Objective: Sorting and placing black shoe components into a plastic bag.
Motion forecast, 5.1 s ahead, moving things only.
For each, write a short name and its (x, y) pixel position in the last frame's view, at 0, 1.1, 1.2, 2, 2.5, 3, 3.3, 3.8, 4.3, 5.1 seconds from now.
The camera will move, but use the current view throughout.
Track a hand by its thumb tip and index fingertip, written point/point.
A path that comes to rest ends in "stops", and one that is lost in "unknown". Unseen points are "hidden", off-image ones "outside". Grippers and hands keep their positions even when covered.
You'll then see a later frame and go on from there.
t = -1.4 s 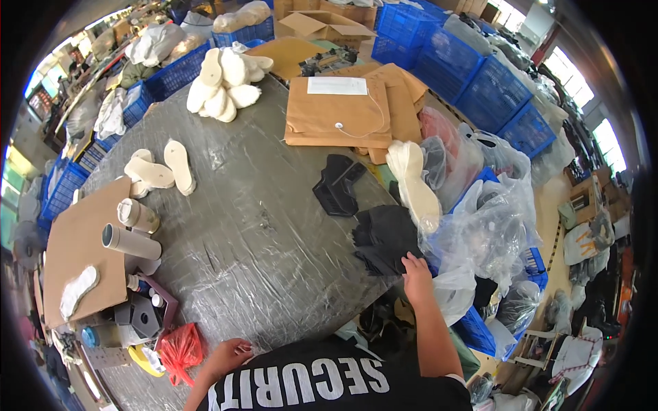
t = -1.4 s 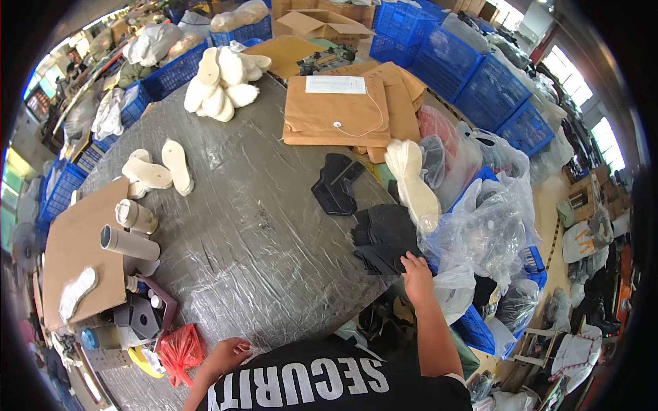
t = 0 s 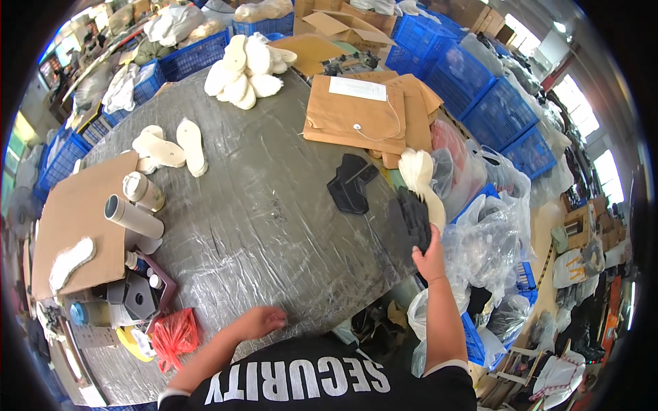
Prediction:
large stack of black shoe pieces: (413, 220) (324, 274) (322, 273) (332, 270) (334, 270) (336, 266) (337, 265) (335, 265) (323, 273) (327, 270)
bunch of black shoe pieces: hidden hidden (266, 266) (254, 265) (255, 265) (255, 265) (256, 265) (258, 265) (253, 269) (275, 242)
left hand: (283, 327)/(282, 319) (288, 302)/(289, 283) (262, 290)/(265, 279) (243, 292)/(250, 276) (244, 295)/(252, 274) (250, 297)/(255, 274) (251, 297)/(255, 274) (254, 295)/(256, 273) (249, 303)/(251, 282) (268, 282)/(265, 260)
right hand: (412, 251)/(424, 226) (342, 294)/(339, 277) (339, 296)/(340, 275) (347, 294)/(345, 278) (350, 292)/(346, 278) (354, 288)/(349, 275) (354, 287)/(348, 274) (355, 284)/(348, 274) (332, 300)/(339, 282) (329, 299)/(340, 282)

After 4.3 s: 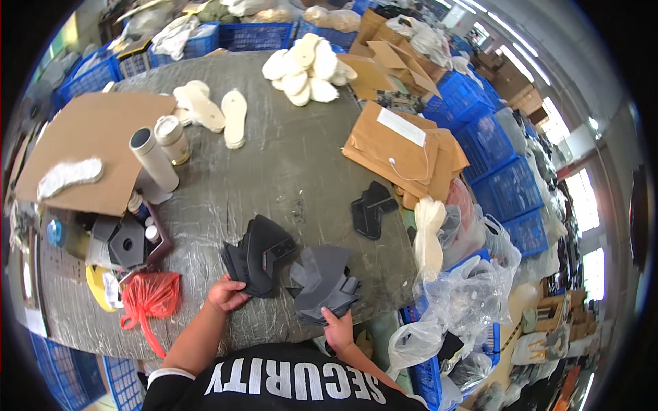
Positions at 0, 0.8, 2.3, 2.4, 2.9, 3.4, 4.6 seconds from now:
large stack of black shoe pieces: (323, 283) (327, 280) (301, 256) (304, 257) (305, 256) (303, 246) (303, 246)
bunch of black shoe pieces: (257, 256) (293, 237) hidden hidden hidden hidden hidden
black shoe upper panel: hidden hidden hidden hidden (312, 265) (304, 266) (296, 280)
left hand: (242, 288)/(251, 268) (274, 273)/(278, 251) (272, 249)/(280, 249) (275, 250)/(275, 245) (276, 266)/(268, 252) (265, 258)/(265, 259) (261, 279)/(266, 264)
right hand: (322, 310)/(332, 296) (320, 308)/(333, 296) (318, 279)/(337, 251) (326, 279)/(345, 251) (332, 276)/(346, 260) (330, 286)/(337, 282) (329, 295)/(338, 277)

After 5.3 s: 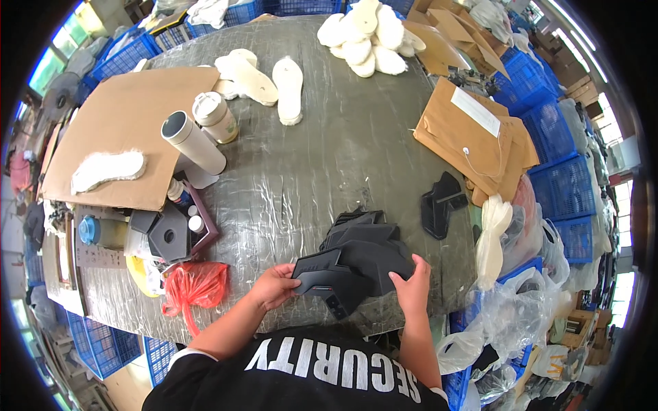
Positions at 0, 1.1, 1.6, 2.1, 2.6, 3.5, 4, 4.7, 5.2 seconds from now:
small stack of black shoe pieces: (441, 204) (441, 204) (441, 204) (441, 204) (441, 204) (445, 217) (336, 282) (324, 311) (324, 311)
black shoe upper panel: (334, 279) (327, 284) (330, 283) (322, 294) (315, 291) (299, 291) (304, 287) (247, 301) (248, 271)
left hand: (299, 283)/(306, 269) (294, 277)/(303, 273) (296, 277)/(304, 271) (287, 288)/(295, 271) (273, 281)/(276, 263) (279, 266)/(279, 259) (296, 288)/(300, 274) (219, 295)/(228, 277) (219, 284)/(227, 263)
right hand: (397, 274)/(415, 258) (356, 319)/(354, 315) (354, 322)/(352, 315) (353, 326)/(351, 322) (377, 291)/(379, 287) (443, 235)/(444, 238) (341, 310)/(342, 296) (339, 331)/(337, 315) (364, 285)/(381, 271)

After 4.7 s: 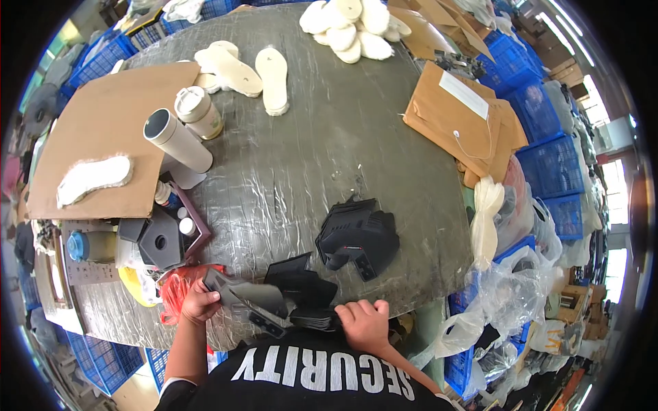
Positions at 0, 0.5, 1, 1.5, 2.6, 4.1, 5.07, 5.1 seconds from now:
black shoe upper panel: (248, 301) (247, 272) (260, 278) (263, 283) (351, 237) (375, 270) (255, 198) (251, 197)
left hand: (219, 298)/(226, 278) (218, 286)/(223, 264) (226, 295)/(228, 271) (234, 297)/(237, 277) (315, 232)/(309, 217) (337, 280)/(344, 274) (228, 226)/(225, 222) (231, 229)/(225, 225)
right hand: (344, 322)/(341, 307) (364, 274)/(380, 258) (378, 255)/(393, 250) (384, 255)/(391, 249) (389, 255)/(382, 247) (405, 273)/(409, 261) (392, 253)/(401, 241) (395, 251)/(404, 240)

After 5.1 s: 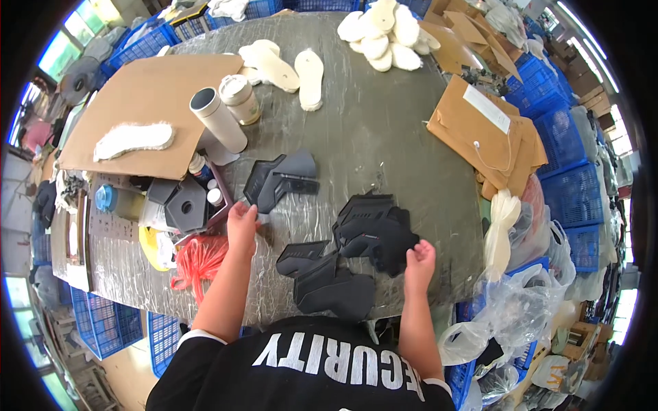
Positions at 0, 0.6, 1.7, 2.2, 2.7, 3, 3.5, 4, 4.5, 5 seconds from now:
small stack of black shoe pieces: (331, 287) (340, 295) (371, 241) hidden hidden hidden hidden hidden hidden hidden
clear plastic bag of black components: hidden hidden hidden (499, 387) (499, 387) (496, 385) (494, 384) (492, 381) (504, 397) outside
left hand: (255, 209)/(250, 205) (312, 294)/(297, 259) (326, 247)/(333, 213) (325, 198)/(325, 173) (366, 273)/(376, 261) (375, 261)/(377, 253) (378, 267)/(377, 259) (382, 271)/(380, 263) (385, 273)/(383, 266) (396, 281)/(390, 276)
right hand: (408, 253)/(419, 243) (384, 282)/(405, 271) (381, 293)/(399, 278) (439, 378)/(445, 381) (467, 382)/(463, 384) (496, 382)/(494, 388) (486, 389)/(483, 393) (493, 382)/(495, 388) (505, 405)/(508, 407) outside

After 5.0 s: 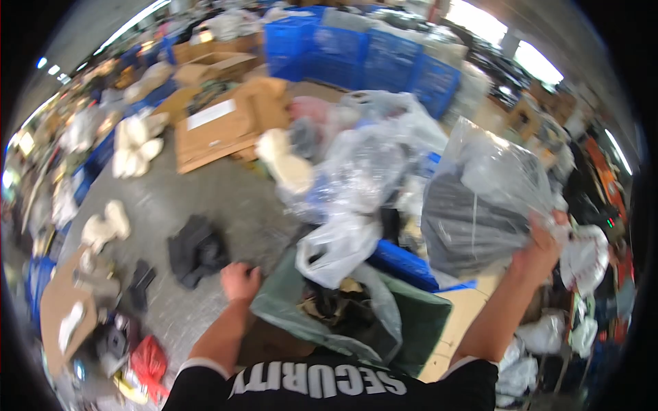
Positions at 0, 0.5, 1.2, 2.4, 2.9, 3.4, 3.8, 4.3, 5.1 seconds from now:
clear plastic bag of black components: (483, 203) (175, 316) (149, 338) (161, 324) (174, 328) (175, 330) (175, 334) (154, 329) (139, 337)
left hand: (255, 271)/(248, 273) (166, 343)/(181, 322) (170, 323)/(161, 316) (180, 334)/(178, 329) (163, 329)/(166, 327) (171, 333)/(170, 332) (188, 354)/(175, 326) (132, 357)/(130, 352) (166, 362)/(153, 354)
right hand: (532, 220)/(547, 210) (234, 290)/(241, 281) (191, 301)/(186, 285) (194, 344)/(193, 336) (184, 343)/(181, 345) (196, 351)/(196, 343) (191, 327)/(177, 317) (187, 296)/(181, 288) (193, 291)/(180, 284)

